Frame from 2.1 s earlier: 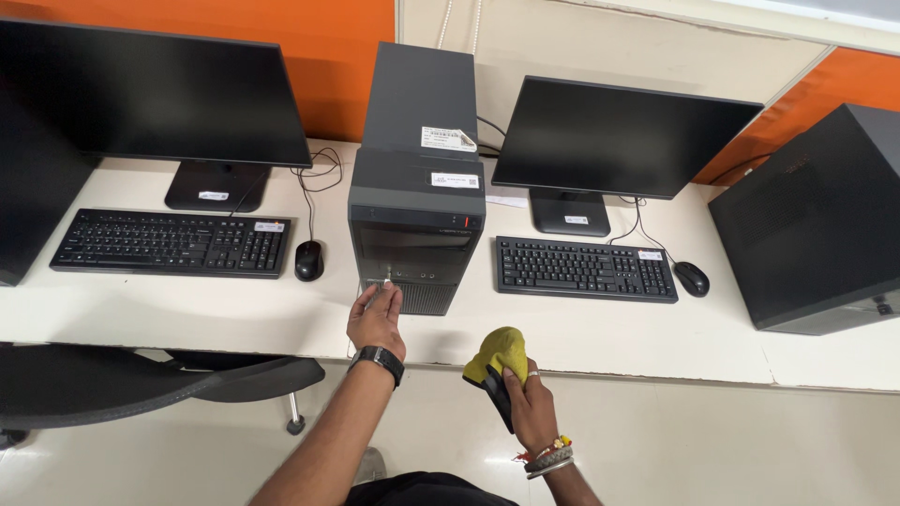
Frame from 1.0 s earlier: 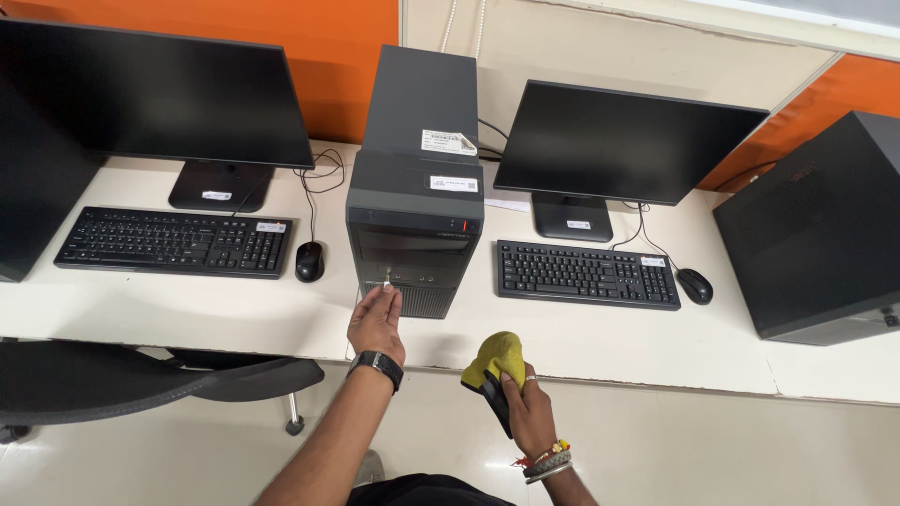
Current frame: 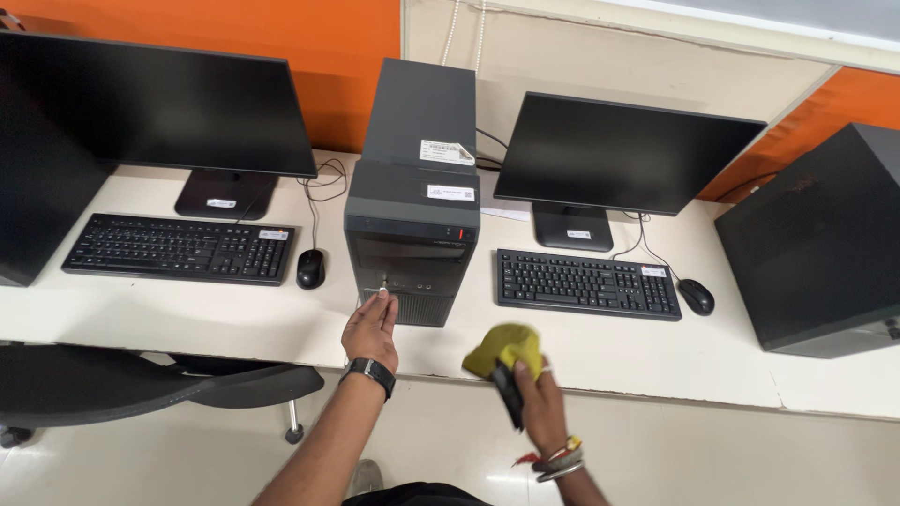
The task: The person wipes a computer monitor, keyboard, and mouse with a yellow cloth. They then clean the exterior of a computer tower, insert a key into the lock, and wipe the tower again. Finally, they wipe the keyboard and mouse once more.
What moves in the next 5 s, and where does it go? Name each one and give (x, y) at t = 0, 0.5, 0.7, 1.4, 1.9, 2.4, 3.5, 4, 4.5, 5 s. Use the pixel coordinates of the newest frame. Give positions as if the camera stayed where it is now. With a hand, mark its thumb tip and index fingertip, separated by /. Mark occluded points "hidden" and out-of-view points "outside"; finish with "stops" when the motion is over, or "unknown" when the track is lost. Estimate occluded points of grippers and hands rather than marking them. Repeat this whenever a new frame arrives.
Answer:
yellow and grey cloth: (503, 357) (410, 185) (399, 180) (419, 197) (441, 174) (500, 168) (501, 173) (427, 183) (502, 416) (503, 414)
small white USB drive: (382, 291) (382, 294) (383, 293) (448, 293) (433, 290) (446, 279) (443, 280) (383, 298) stops
left hand: (382, 295)/(378, 295) (374, 298)/(382, 300) (376, 300)/(386, 300) (437, 302)/(444, 297) (458, 176)/(463, 143) (514, 163)/(516, 134) (512, 172)/(514, 142) (416, 240)/(454, 186) (485, 375)/(492, 372) (456, 391)/(467, 411)
right hand: (522, 359)/(520, 346) (388, 191)/(394, 157) (377, 187)/(379, 155) (456, 302)/(455, 288) (432, 295)/(433, 296) (444, 285)/(450, 285) (437, 284)/(447, 286) (437, 354)/(444, 354) (552, 402)/(510, 379) (544, 388)/(519, 388)

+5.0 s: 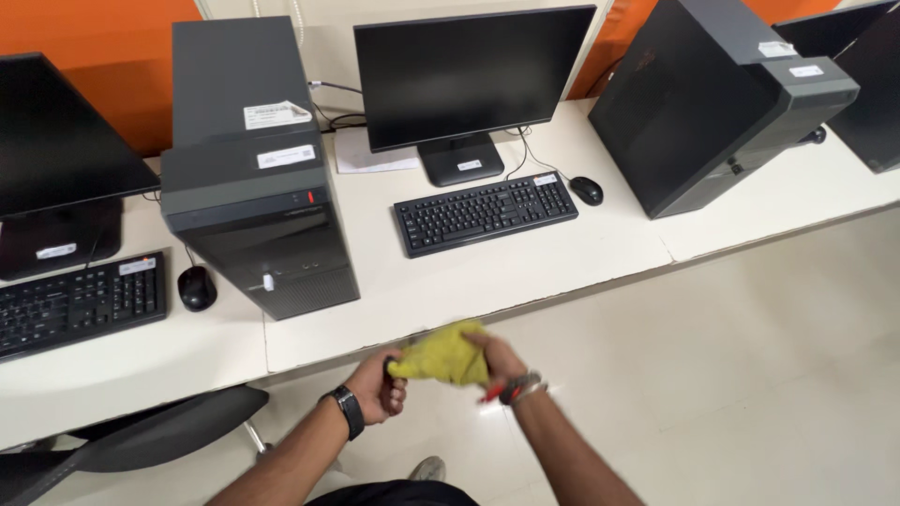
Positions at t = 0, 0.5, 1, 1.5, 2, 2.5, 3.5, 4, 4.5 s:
yellow and grey cloth: (444, 356) (423, 300) (589, 274) (440, 236) (473, 180) (613, 169) (570, 133) (561, 152) (620, 230)
left hand: (395, 349)/(411, 364) (398, 322)/(400, 327) (426, 286)/(412, 272) (429, 271)/(396, 229) (416, 268)/(386, 226) (417, 270)/(386, 231) (424, 288)/(370, 283) (424, 287)/(374, 281) (459, 262)/(417, 238)
right hand: (470, 320)/(449, 327) (437, 327)/(419, 299) (593, 271)/(589, 280) (474, 247)/(450, 234) (501, 172)/(486, 166) (628, 152)/(616, 161) (564, 148)/(560, 137) (560, 167)/(557, 151) (628, 254)/(613, 227)

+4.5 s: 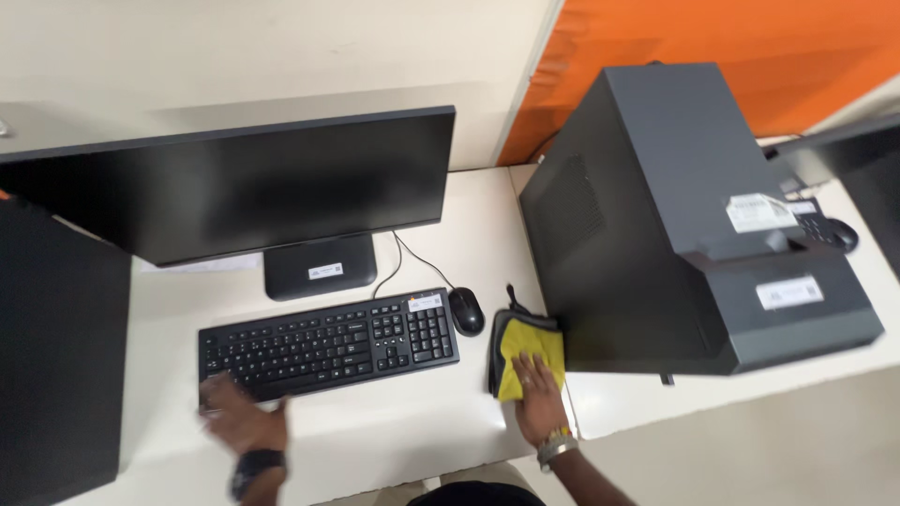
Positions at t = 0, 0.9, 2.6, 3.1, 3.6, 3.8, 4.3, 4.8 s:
yellow and grey cloth: (526, 353) (527, 412) outside outside (613, 486) (595, 489) (576, 497) (573, 501)
black wired mouse: (465, 311) (482, 307) (495, 312) (495, 312) (495, 312) (495, 312) (483, 306) (476, 306)
left hand: (295, 392)/(226, 370) (492, 337)/(486, 282) (444, 241)/(409, 243) (462, 226)/(465, 213) (448, 219)/(428, 205) (481, 252)/(451, 219) (480, 329)/(481, 288) (476, 333)/(477, 287)
right hand: (524, 398)/(513, 354) (540, 464)/(519, 418) outside/(627, 490) unknown

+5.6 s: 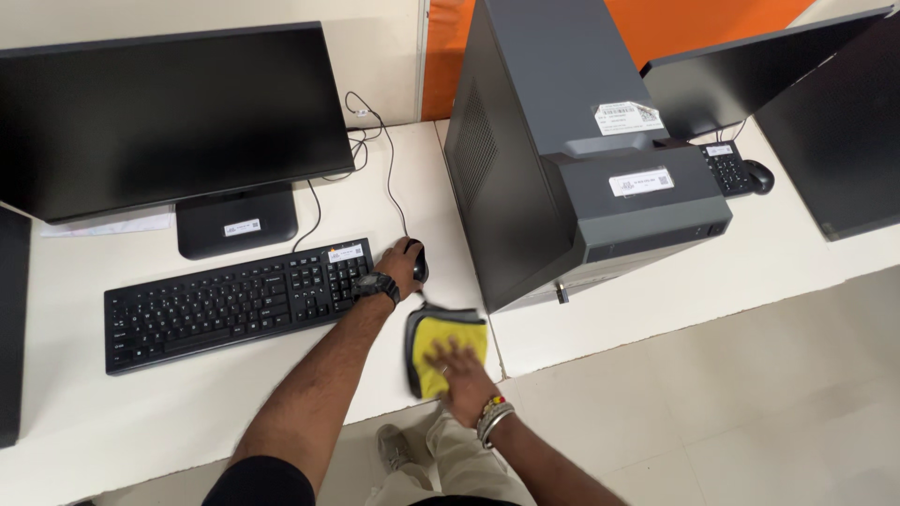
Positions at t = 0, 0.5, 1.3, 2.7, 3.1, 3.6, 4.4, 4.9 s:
yellow and grey cloth: (444, 350) (460, 399) (452, 269) (538, 245) (459, 102) (493, 294) (641, 166) (615, 196)
left hand: (419, 288)/(419, 243) (433, 293)/(423, 269) (493, 268)/(478, 242) (539, 228)/(523, 185) (455, 66)/(461, 61) (498, 270)/(480, 244) (726, 178)/(707, 134) (666, 159)/(613, 161)
right hand: (442, 391)/(429, 352) (471, 366)/(453, 372) (725, 204)/(730, 183) (650, 184)/(649, 151) (643, 180)/(643, 148) (645, 177)/(645, 146) (757, 215)/(754, 179) (795, 299)/(779, 280)

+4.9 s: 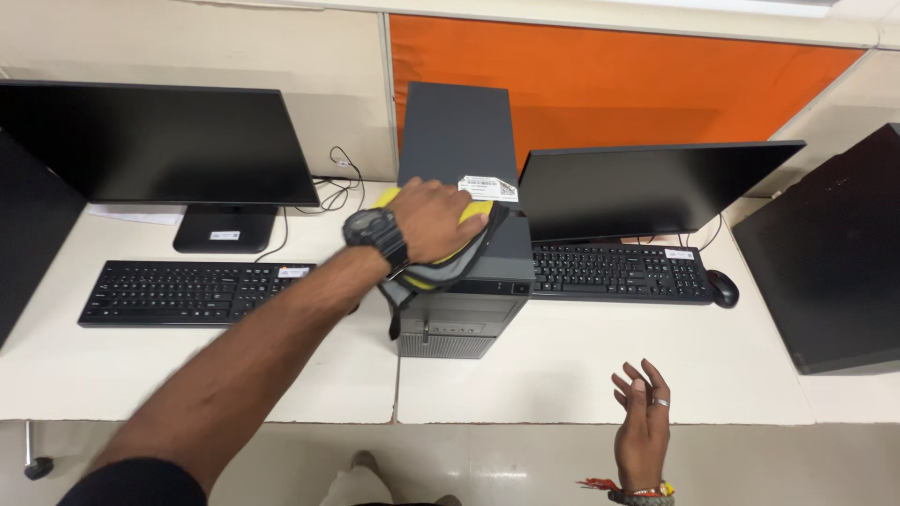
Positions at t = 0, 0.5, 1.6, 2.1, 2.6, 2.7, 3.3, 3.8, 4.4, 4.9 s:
yellow and grey cloth: (447, 242) (453, 234) (450, 237) (446, 135) (473, 209) (463, 207) (444, 171) (444, 116) (430, 130) (477, 176)
left hand: (481, 216)/(460, 214) (490, 200)/(468, 187) (501, 203)/(455, 234) (478, 68)/(438, 100) (475, 203)/(465, 196) (471, 222)/(467, 199) (431, 251)/(427, 220) (421, 253)/(424, 235) (435, 330)/(439, 232) (439, 320)/(436, 223)
right hand: (640, 380)/(643, 362) (595, 317)/(595, 292) (600, 375)/(581, 361) (622, 402)/(600, 388) (617, 375)/(594, 360) (601, 337)/(584, 320) (432, 184)/(440, 160) (414, 133)/(426, 98) (406, 158)/(412, 117) (456, 221)/(459, 167)

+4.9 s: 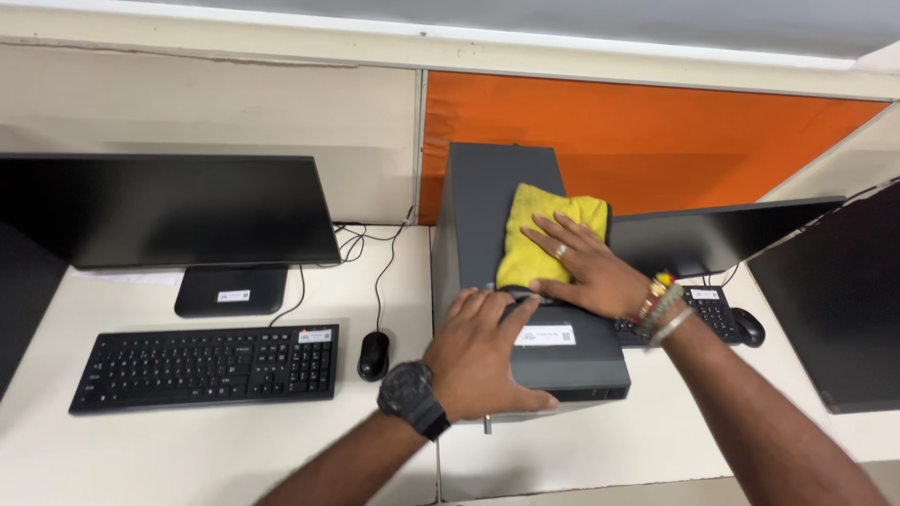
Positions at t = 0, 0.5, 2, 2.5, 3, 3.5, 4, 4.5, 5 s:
yellow and grey cloth: (551, 239) (527, 232) (450, 409) (391, 500) (383, 485) (370, 474) (473, 231) (442, 355) (508, 289)
left hand: (550, 408)/(527, 298) (562, 381)/(506, 279) (497, 356)/(500, 299) (321, 450)/(377, 446) (341, 484)/(371, 462) (347, 443)/(382, 429) (465, 247)/(481, 246) (438, 349)/(448, 331) (507, 274)/(487, 236)
right hand: (534, 287)/(527, 228) (544, 254)/(530, 231) (457, 406)/(477, 402) (486, 488)/(418, 464) (435, 492)/(425, 455) (510, 471)/(524, 435) (581, 351)/(609, 315) (585, 354)/(609, 318) (574, 360)/(599, 321)

